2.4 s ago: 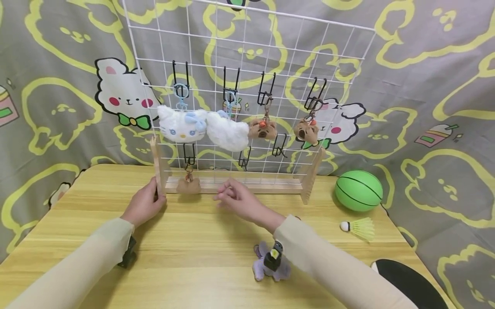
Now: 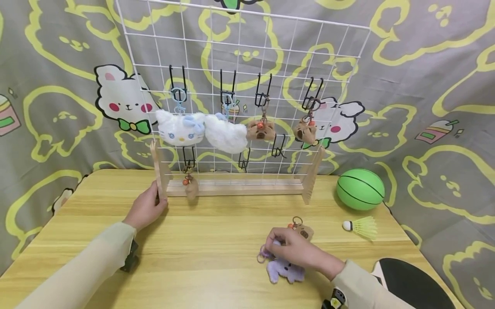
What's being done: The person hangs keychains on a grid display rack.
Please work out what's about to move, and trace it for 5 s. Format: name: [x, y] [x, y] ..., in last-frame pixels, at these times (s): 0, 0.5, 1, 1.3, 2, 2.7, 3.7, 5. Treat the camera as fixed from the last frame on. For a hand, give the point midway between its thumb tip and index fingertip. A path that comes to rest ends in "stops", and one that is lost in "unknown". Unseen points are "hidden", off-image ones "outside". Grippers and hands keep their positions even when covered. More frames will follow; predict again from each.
purple plush keychain: [285, 269] [278, 261] [267, 243] [261, 233] [247, 198] [243, 195] [240, 191] [242, 188]
right hand: [267, 251] [268, 236] [261, 220] [256, 209] [249, 176] [248, 174] [254, 178] [297, 213]

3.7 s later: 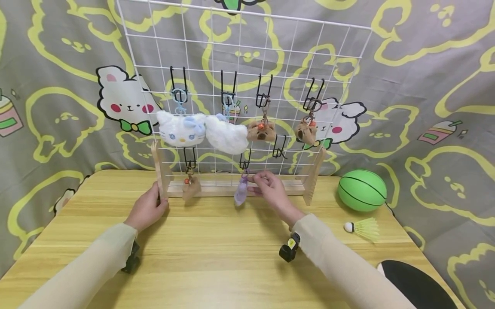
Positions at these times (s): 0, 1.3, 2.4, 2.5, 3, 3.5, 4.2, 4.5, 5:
brown capybara keychain: [305, 233] [305, 233] [301, 239] [301, 239] [301, 241] [301, 240] [296, 239] [294, 227] [289, 198]
right hand: [255, 179] [299, 214] [301, 225] [302, 226] [302, 227] [297, 221] [296, 213] [297, 202] [298, 176]

